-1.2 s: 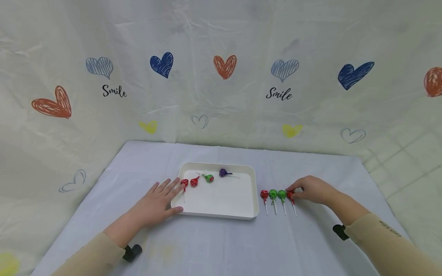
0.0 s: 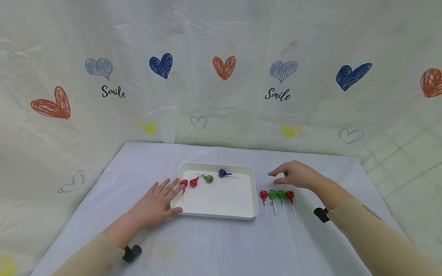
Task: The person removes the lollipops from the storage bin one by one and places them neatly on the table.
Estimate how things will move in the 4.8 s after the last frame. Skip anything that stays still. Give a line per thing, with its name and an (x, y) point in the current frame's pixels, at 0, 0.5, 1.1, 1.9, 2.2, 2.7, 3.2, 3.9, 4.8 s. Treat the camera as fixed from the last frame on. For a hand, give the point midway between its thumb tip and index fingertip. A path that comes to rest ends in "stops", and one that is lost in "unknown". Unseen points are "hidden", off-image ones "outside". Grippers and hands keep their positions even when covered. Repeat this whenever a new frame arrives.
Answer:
purple lollipop: (224, 173) (224, 173) (223, 173) (222, 173) (223, 176) (225, 187) (226, 188) stops
right hand: (278, 181) (247, 173) (232, 173) (227, 176) (228, 179) (230, 190) (230, 185) (229, 191) (233, 191)

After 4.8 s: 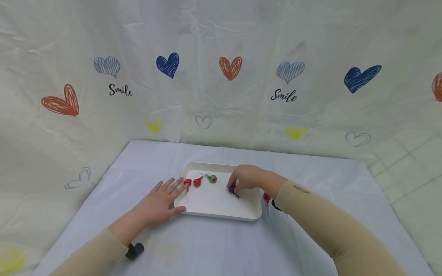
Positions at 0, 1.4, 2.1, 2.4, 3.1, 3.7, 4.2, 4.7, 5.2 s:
purple lollipop: (233, 189) (278, 182) (305, 192) (305, 199) stops
right hand: (237, 191) (283, 182) (310, 194) (310, 199) (308, 197) (306, 190) (291, 185) (264, 178) (236, 174)

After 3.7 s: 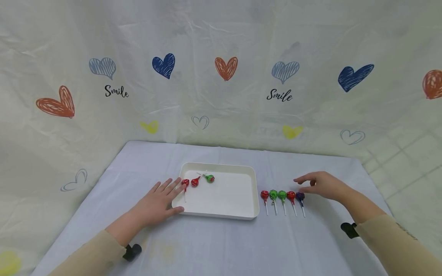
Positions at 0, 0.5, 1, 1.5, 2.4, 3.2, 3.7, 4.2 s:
green lollipop: (209, 179) (209, 179) (209, 179) (209, 179) (208, 177) (214, 178) (224, 186) (227, 190)
right hand: (302, 188) (287, 183) (261, 177) (233, 174) (215, 179) (220, 182) (230, 188) (234, 192)

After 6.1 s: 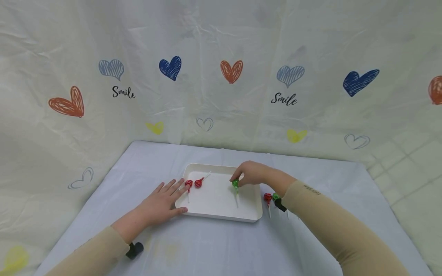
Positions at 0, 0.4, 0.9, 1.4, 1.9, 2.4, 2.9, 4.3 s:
green lollipop: (235, 186) (244, 180) (273, 180) (308, 189) (317, 201) (314, 202) stops
right hand: (241, 185) (250, 179) (278, 179) (312, 190) (322, 201) (320, 202) (318, 198) (264, 179)

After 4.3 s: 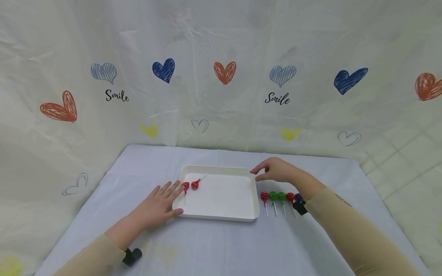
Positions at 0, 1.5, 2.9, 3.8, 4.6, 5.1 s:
red lollipop: (195, 185) (194, 185) (215, 193) (216, 195) (220, 196) (224, 194)
right hand: (260, 178) (198, 188) (221, 195) (220, 196) (224, 196) (227, 193)

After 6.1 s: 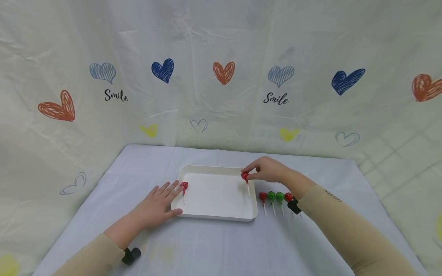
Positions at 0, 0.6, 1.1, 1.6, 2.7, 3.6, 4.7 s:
red lollipop: (245, 177) (284, 183) (316, 193) (318, 200) (316, 200) (316, 200) hidden
right hand: (250, 178) (290, 184) (320, 194) (323, 199) (320, 194) (286, 181) (239, 177)

